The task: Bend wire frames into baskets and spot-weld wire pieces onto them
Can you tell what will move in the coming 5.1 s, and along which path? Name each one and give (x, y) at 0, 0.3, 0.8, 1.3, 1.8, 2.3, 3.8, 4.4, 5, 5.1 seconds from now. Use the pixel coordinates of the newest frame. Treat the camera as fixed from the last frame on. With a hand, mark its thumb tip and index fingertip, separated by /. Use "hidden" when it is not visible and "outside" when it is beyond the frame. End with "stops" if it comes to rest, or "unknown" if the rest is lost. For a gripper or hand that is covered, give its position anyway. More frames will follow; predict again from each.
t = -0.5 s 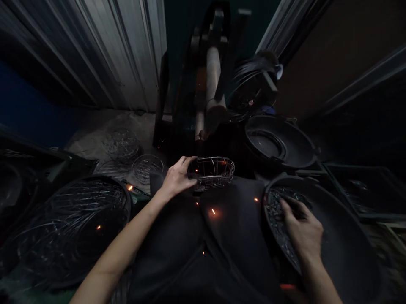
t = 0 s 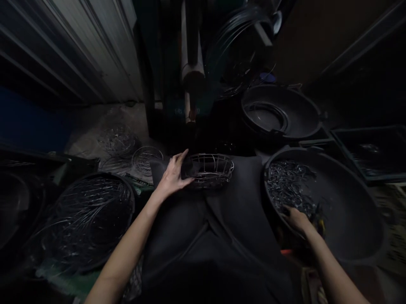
round wire basket with crossbars: (208, 171) (206, 172) (210, 175) (204, 177) (207, 175) (197, 149) (194, 130) (203, 170) (208, 175) (207, 174)
small bent wire piece: hidden hidden hidden (258, 180) (207, 170) (199, 143) (193, 128) hidden hidden hidden
left hand: (193, 179)/(187, 151) (188, 180)/(185, 157) (198, 179)/(205, 160) (186, 190)/(182, 162) (192, 181)/(198, 163) (184, 160)/(187, 140) (181, 138)/(183, 121) (196, 170)/(202, 153) (194, 180)/(198, 161) (192, 181)/(198, 161)
right hand: (281, 213)/(279, 213) (291, 218)/(288, 222) (315, 209)/(308, 200) (263, 189)/(267, 190) (207, 174)/(210, 178) (196, 149)/(200, 152) (192, 133)/(193, 136) unknown

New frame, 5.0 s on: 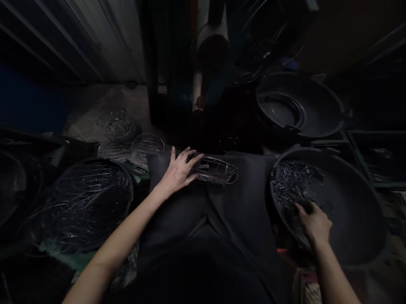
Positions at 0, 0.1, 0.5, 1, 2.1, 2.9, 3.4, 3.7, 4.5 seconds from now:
round wire basket with crossbars: (211, 170) (210, 168) (208, 170) (205, 164) (197, 125) (196, 120) (203, 169) (207, 173) (214, 172)
small bent wire piece: hidden (291, 193) (246, 178) (217, 168) (201, 120) (201, 116) hidden hidden hidden
left hand: (195, 173)/(201, 154) (194, 175)/(201, 154) (188, 172)/(197, 152) (194, 169)/(206, 148) (183, 135)/(193, 113) (187, 128)/(191, 107) (210, 170)/(226, 150) (197, 180)/(198, 152) (197, 182)/(196, 150)
right hand: (293, 201)/(296, 202) (294, 194)/(295, 194) (247, 183)/(248, 184) (215, 175)/(220, 177) (200, 126)/(201, 128) (202, 122)/(203, 122) unknown

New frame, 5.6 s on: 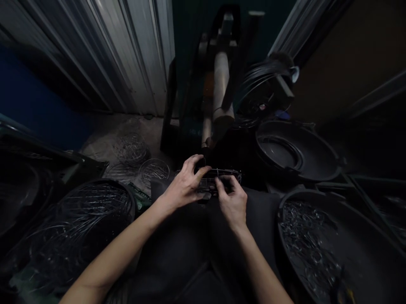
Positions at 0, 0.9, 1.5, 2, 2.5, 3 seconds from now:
round wire basket with crossbars: (214, 182) (209, 158) (207, 158) (210, 156) (200, 188) (171, 215)
small bent wire piece: (218, 173) (211, 153) (211, 152) (212, 152) hidden hidden
left hand: (203, 191)/(212, 168) (199, 169)/(204, 148) (199, 166)/(204, 146) (200, 166)/(206, 145) (187, 208)/(202, 213) (134, 249)/(135, 240)
right hand: (217, 178)/(218, 181) (211, 157)/(211, 161) (211, 157)/(210, 159) (212, 157)/(212, 158) (273, 191)/(272, 187) (200, 201)/(204, 201)

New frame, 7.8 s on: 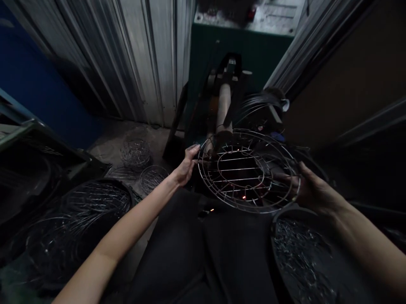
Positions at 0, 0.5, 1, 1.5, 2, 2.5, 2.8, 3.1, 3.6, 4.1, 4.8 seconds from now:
round wire basket with crossbars: (248, 171) (260, 178) (253, 211) (181, 193) (187, 201) (192, 203) (188, 196) (199, 162) (199, 158) (195, 162) (195, 162)
left hand: (199, 145)/(203, 145) (205, 156)/(203, 157) (201, 181)/(199, 171) (137, 178)/(139, 165) (143, 183)/(143, 172) (146, 182)/(142, 173) (148, 163)/(144, 153) (180, 100)/(184, 93) (169, 111)/(169, 104) (157, 130)/(154, 123) (158, 135)/(153, 128)
right hand: (293, 163)/(277, 168) (306, 169)/(312, 154) (306, 202)/(294, 197) (221, 184)/(211, 181) (230, 188)/(218, 186) (234, 190)/(219, 181) (230, 182)/(214, 179) (233, 167)/(217, 167) (238, 158)/(226, 157) (237, 156)/(227, 153) (235, 157)/(223, 155)

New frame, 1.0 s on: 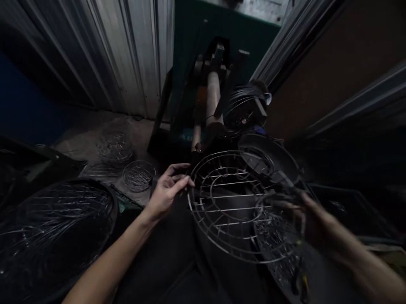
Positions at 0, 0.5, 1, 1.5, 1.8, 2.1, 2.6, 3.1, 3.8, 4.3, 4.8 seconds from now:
round wire basket with crossbars: (244, 205) (171, 193) (178, 201) (184, 204) (178, 197) (189, 159) (189, 155) (185, 158) stops
left hand: (192, 179)/(189, 168) (115, 185)/(116, 168) (125, 189)/(124, 174) (128, 188)/(121, 176) (128, 164)/(123, 152) (166, 85)/(171, 77) (153, 99)/(152, 91) (139, 123)/(135, 114) (140, 129)/(134, 120) (140, 132)/(133, 122) (142, 133)/(133, 120)
right hand: (291, 193)/(279, 188) (212, 180)/(201, 177) (220, 184)/(209, 181) (225, 185)/(210, 177) (220, 178)/(205, 175) (223, 162)/(207, 163) (228, 153)/(216, 152) (228, 151)/(217, 148) (226, 152)/(214, 150) (229, 155)/(213, 153) (243, 163)/(241, 154)

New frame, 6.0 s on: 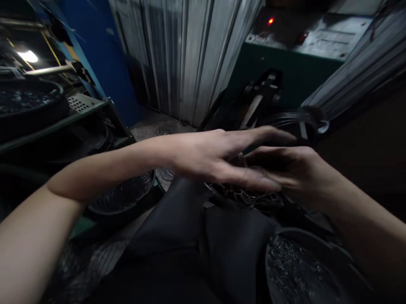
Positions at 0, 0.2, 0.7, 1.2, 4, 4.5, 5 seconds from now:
round wire basket with crossbars: (244, 187) (219, 219) (216, 232) (216, 231) (164, 136) (164, 136) hidden
round wire frame with open center: hidden hidden (173, 166) (173, 166) (173, 166) (172, 165) (202, 215)
left hand: (279, 188)/(309, 141) (235, 225)/(259, 191) (202, 216)/(210, 217) (213, 231)/(213, 225) (178, 146)/(181, 146) (173, 157)/(173, 155) (197, 174)/(204, 164)

